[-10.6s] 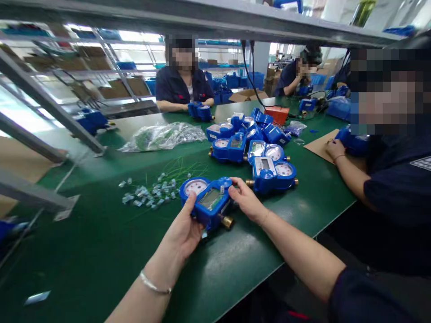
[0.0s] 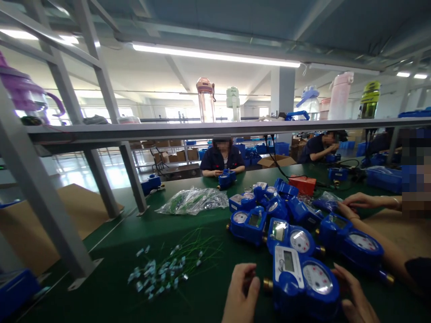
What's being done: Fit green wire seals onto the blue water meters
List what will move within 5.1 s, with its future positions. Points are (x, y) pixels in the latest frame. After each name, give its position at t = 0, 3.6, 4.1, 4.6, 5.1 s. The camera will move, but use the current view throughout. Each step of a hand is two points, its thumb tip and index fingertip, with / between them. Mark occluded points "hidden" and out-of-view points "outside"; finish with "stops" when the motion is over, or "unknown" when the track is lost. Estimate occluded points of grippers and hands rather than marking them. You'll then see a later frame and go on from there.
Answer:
blue water meter: (303, 283) outside outside outside outside
left hand: (257, 274)/(259, 265) outside outside outside (184, 311)/(195, 297)

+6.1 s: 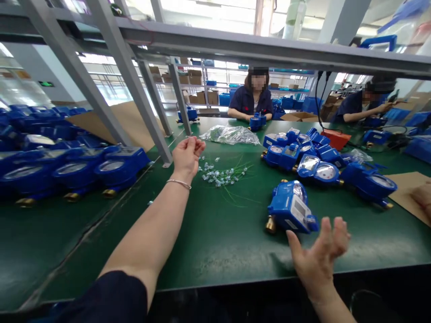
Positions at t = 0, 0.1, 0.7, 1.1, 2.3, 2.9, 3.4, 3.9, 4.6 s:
blue water meter: (291, 208) (291, 208) (266, 197) (261, 189) (258, 179) stops
green wire seal with pale blue lock: (183, 203) (177, 209) (130, 265) (293, 281) hidden hidden (289, 191) (297, 213) (282, 209)
left hand: (194, 135)/(196, 139) (190, 143)/(192, 146) (52, 270)/(70, 272) (270, 246)/(270, 256) (256, 202)/(253, 181) (256, 205)/(254, 184) (269, 210)/(272, 207) unknown
right hand: (285, 234)/(319, 220) (286, 234)/(322, 219) (269, 207)/(274, 190) (289, 225)/(281, 213) (285, 201)/(281, 202) (277, 203)/(273, 201) (274, 204)/(270, 203) (296, 214)/(293, 210) (286, 212)/(283, 204)

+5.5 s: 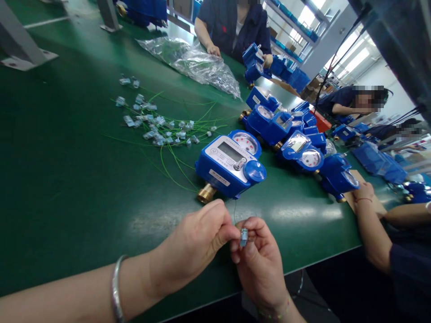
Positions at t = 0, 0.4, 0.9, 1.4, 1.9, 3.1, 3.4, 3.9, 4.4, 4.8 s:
green wire seal with pale blue lock: (244, 236) (244, 237) (239, 236) (238, 231) (237, 229) (236, 233) (236, 236) (237, 235) (236, 240) (232, 228)
left hand: (238, 230)/(226, 240) (237, 230)/(226, 241) (233, 225)/(228, 234) (238, 231)/(238, 236) (237, 225)/(240, 233) (233, 229)/(240, 237) (234, 230)/(236, 249) (234, 231)/(242, 241) (236, 231)/(229, 255) (233, 232)/(226, 251)
right hand: (249, 244)/(249, 232) (248, 246)/(248, 232) (240, 249)/(242, 233) (243, 244)/(250, 228) (238, 242)/(240, 230) (236, 248)/(229, 238) (241, 234)/(233, 260) (241, 231)/(237, 252) (239, 251)/(230, 249) (234, 239)/(231, 258)

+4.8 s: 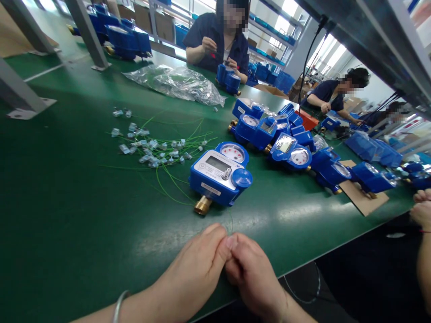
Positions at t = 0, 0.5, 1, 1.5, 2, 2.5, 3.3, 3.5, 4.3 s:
green wire seal with pale blue lock: (230, 235) (229, 234) (230, 231) (228, 232) (226, 231) (230, 228) (228, 218) (226, 218) (224, 213)
left hand: (230, 239)/(226, 258) (227, 231)/(227, 249) (228, 228)/(229, 250) (229, 223)/(229, 244) (227, 217)/(228, 236) (230, 215)/(230, 231) (230, 209)/(228, 229) (228, 206)/(226, 228) (229, 206)/(225, 226)
right hand: (232, 245)/(231, 264) (229, 244)/(222, 254) (229, 242)/(227, 260) (228, 241)/(227, 253) (230, 240)/(225, 235) (232, 234)/(226, 234) (227, 224)/(228, 236) (229, 214)/(227, 233) (226, 210)/(227, 226)

